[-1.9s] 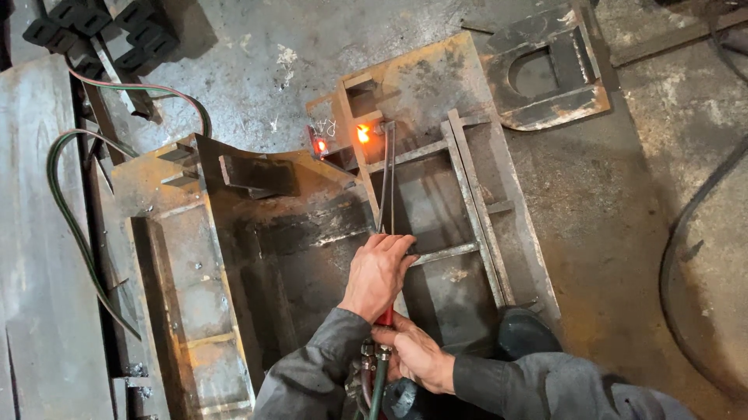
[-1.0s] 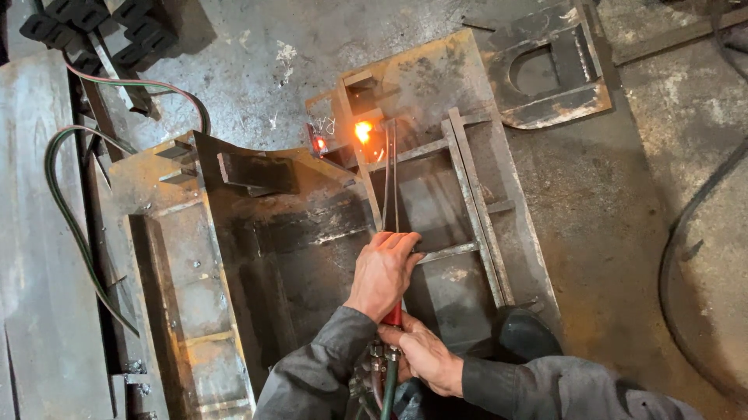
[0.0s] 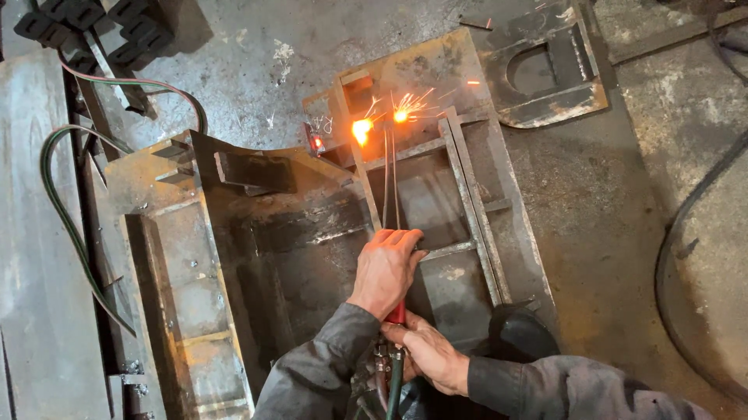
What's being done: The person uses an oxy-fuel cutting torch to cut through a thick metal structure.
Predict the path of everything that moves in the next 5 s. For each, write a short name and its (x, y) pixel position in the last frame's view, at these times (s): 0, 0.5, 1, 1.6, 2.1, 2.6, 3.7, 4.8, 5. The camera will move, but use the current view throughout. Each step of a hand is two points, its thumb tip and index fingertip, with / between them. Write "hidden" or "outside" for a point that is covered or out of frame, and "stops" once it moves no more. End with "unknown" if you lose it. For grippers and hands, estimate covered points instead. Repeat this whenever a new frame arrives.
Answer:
oxy-fuel cutting torch with red handle: (392, 226) (392, 227) (393, 227) (393, 227) (393, 226) (422, 214) (411, 192) (433, 172) (459, 157)
left hand: (424, 254)/(418, 237) (425, 254)/(418, 236) (426, 255)/(419, 237) (426, 254)/(419, 236) (426, 254)/(420, 236) (457, 252)/(457, 226) (448, 204)/(443, 184) (481, 178)/(472, 157) (501, 168)/(493, 144)
right hand: (386, 326)/(377, 319) (386, 326)/(377, 320) (385, 329)/(374, 320) (386, 328)/(375, 320) (385, 329)/(373, 322) (409, 334)/(395, 320) (417, 304)/(407, 286) (465, 285)/(453, 283) (471, 273)/(457, 266)

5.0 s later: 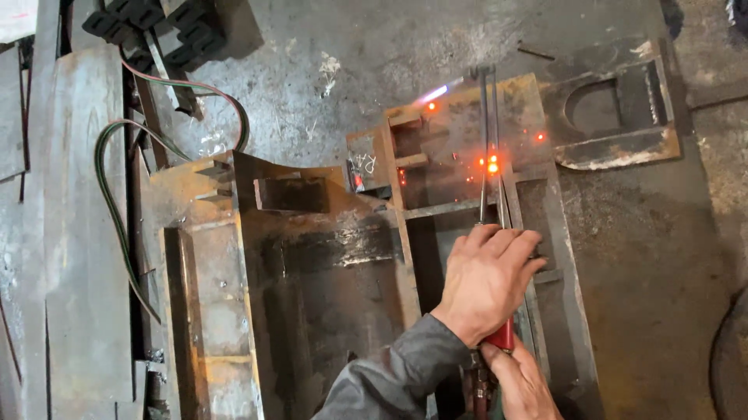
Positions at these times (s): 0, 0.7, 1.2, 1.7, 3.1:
oxy-fuel cutting torch with red handle: (492, 224) (451, 239) (443, 237) (438, 240) (467, 250)
left hand: (536, 261)/(531, 235) (495, 270)/(488, 246) (483, 265)/(474, 243) (478, 269)/(469, 247) (500, 298)/(503, 269)
right hand: (490, 340)/(476, 325) (459, 354)/(450, 333) (446, 351)/(437, 332) (437, 357)/(432, 333) (427, 369)/(438, 340)

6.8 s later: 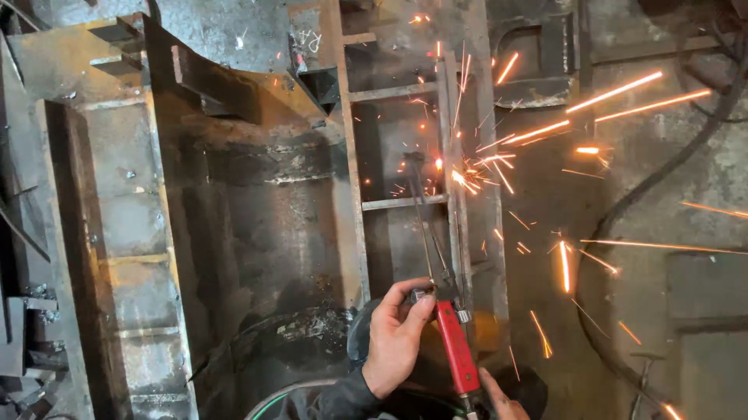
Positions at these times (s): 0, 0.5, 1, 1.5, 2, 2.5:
oxy-fuel cutting torch with red handle: (444, 288) (439, 274) (451, 266) (468, 260) (462, 287) (445, 289)
left hand: (429, 301)/(430, 285) (426, 292)/(429, 276) (436, 277)/(440, 263) (465, 274)/(466, 260) (450, 300)/(450, 284) (437, 311)/(437, 295)

